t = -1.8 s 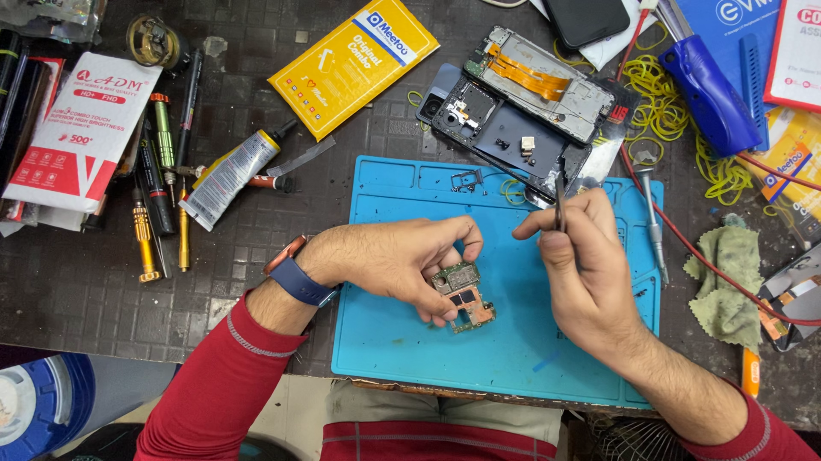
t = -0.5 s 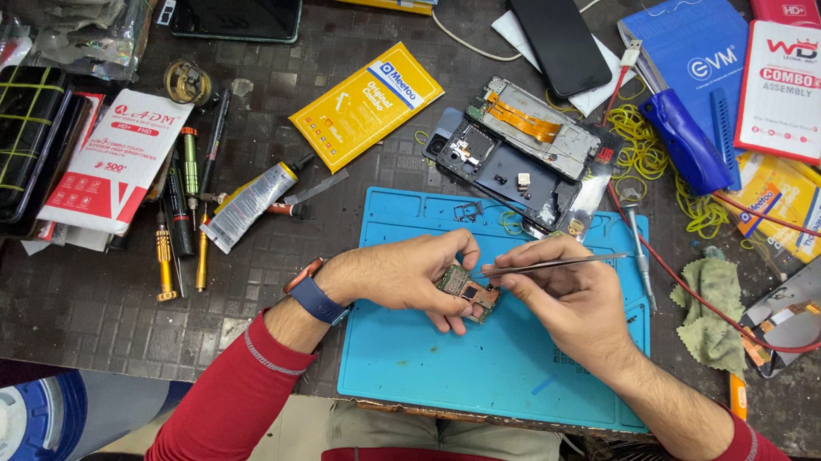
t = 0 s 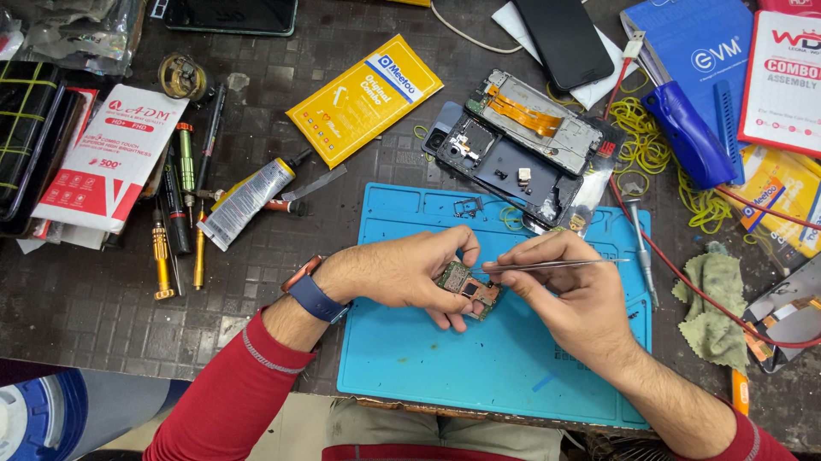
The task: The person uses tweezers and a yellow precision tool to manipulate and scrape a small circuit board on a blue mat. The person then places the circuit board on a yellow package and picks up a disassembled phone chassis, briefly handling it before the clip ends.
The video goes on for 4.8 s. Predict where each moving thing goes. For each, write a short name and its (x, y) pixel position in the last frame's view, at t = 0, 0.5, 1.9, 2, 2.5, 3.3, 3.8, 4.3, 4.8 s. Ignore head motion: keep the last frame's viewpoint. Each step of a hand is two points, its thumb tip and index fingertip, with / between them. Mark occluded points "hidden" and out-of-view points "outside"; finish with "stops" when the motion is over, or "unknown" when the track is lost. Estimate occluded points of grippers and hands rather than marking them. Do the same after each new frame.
metal tweezers: (554, 265) (553, 271) (549, 274) (549, 275) (547, 283) (553, 266) (553, 267) (554, 270) (552, 277)
left hand: (469, 300)/(467, 269) (470, 303)/(469, 272) (472, 300)/(470, 270) (471, 301)/(470, 268) (466, 308)/(469, 268) (462, 323)/(473, 271) stops

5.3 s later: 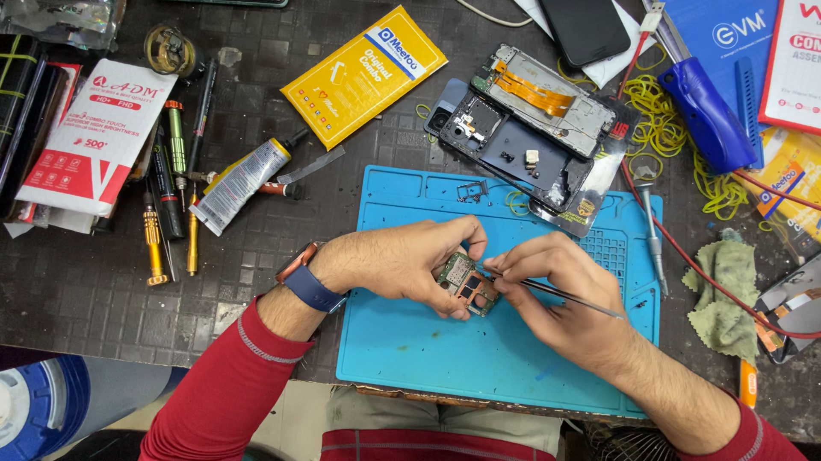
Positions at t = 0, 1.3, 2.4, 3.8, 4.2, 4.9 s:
small circuit board with copper shield: (468, 283) (477, 296) (458, 286) (482, 262) stops
metal tweezers: (552, 291) (642, 214) (566, 241) (551, 249) stops
left hand: (463, 314)/(475, 260) (474, 284)/(475, 269) (465, 275)/(480, 263) (468, 255)/(486, 236) stops
right hand: (503, 285)/(511, 276) (589, 215)/(601, 193) (572, 331)/(533, 207) (521, 258)/(510, 235) stops

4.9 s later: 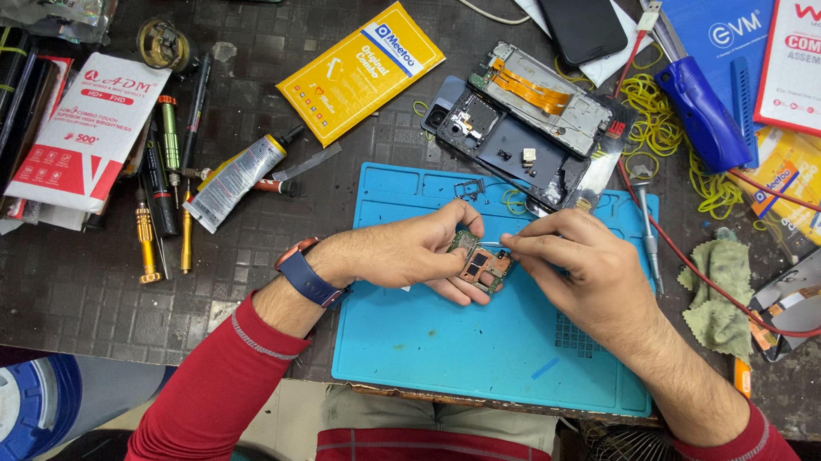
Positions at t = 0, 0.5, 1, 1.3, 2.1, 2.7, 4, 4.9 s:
small circuit board with copper shield: (480, 262) (479, 261) (479, 263) (476, 271) (469, 307) stops
metal tweezers: (545, 245) (543, 242) (546, 242) (549, 248) (603, 224) (574, 162) (546, 255) (540, 266)
left hand: (466, 258)/(482, 238) (466, 258)/(485, 239) (461, 259)/(485, 240) (463, 259)/(480, 248) (470, 286)/(485, 287) (460, 289)/(490, 287) (459, 288)/(481, 279) (459, 283)/(478, 276)
right hand: (521, 258)/(508, 239) (523, 259)/(506, 238) (526, 262)/(507, 242) (526, 261)/(515, 243) (641, 185)/(636, 173) (622, 194)/(624, 201) (505, 288)/(506, 271) (501, 293)/(502, 282)

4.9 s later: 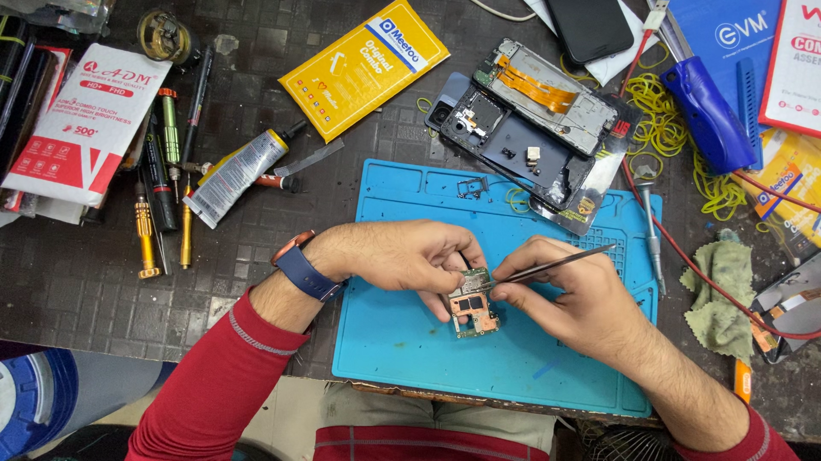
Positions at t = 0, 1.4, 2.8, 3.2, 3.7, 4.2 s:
metal tweezers: (541, 268) (558, 254) (648, 289) (641, 279) (624, 277) (613, 274)
left hand: (460, 283)/(479, 276) (460, 282)/(480, 273) (465, 287)/(490, 275) (463, 286)/(490, 276) (479, 258)/(492, 278) (464, 276)/(490, 279)
right hand: (502, 294)/(503, 283) (509, 288)/(507, 271) (559, 269)/(611, 209) (557, 263)/(597, 214) (544, 262)/(576, 222) (538, 264)/(560, 243)

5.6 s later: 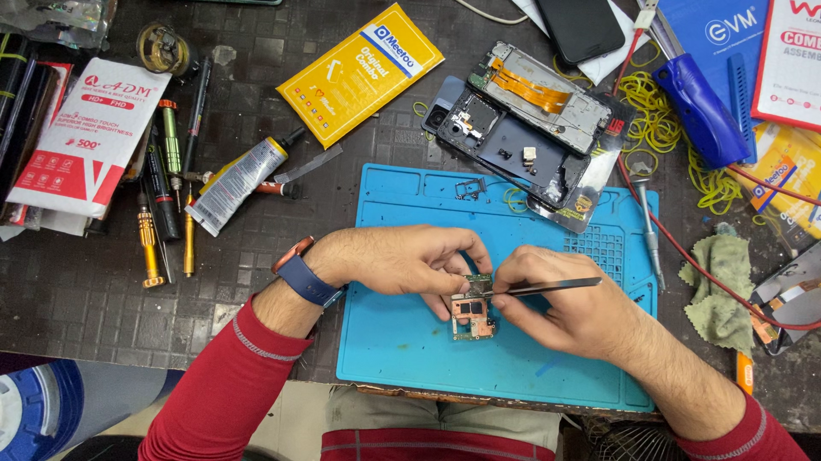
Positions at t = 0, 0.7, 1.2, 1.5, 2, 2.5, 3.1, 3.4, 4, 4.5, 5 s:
metal tweezers: (539, 288) (551, 263) (545, 269) (541, 280) (547, 271) (544, 269) (527, 261) (501, 265) (499, 277) (498, 280) (509, 273)
right hand: (498, 302)/(508, 288) (513, 286)/(514, 274) (510, 294)/(511, 283) (507, 295)/(508, 286) (509, 293)/(510, 284) (504, 293)/(506, 282) (526, 274)/(525, 266) (499, 293)/(502, 268) (496, 294)/(498, 280) (492, 294)/(504, 281) (501, 298)/(497, 292)

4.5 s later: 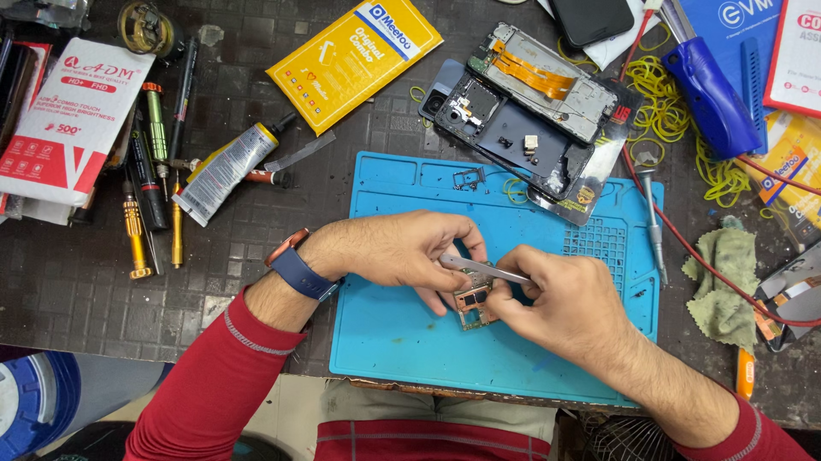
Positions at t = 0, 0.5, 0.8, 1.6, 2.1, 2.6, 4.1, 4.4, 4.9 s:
small circuit board with copper shield: (475, 297) (475, 301) (474, 301) (473, 299) (475, 300) (474, 295) (477, 273) stops
metal tweezers: (500, 274) (511, 268) (510, 264) (504, 266) (498, 273) (531, 225) (561, 209) stops
left hand: (468, 285)/(478, 267) (462, 283)/(474, 269) (462, 284)/(474, 273) (465, 286)/(475, 272) (467, 286)/(472, 271) (465, 279)/(472, 267) (471, 261)/(486, 265) stops
right hand: (494, 289)/(507, 276) (503, 293)/(499, 287) (501, 293)/(499, 290) (497, 289)/(504, 284) (496, 292)/(500, 277) (547, 244)/(529, 257) (537, 223)/(530, 216) stops

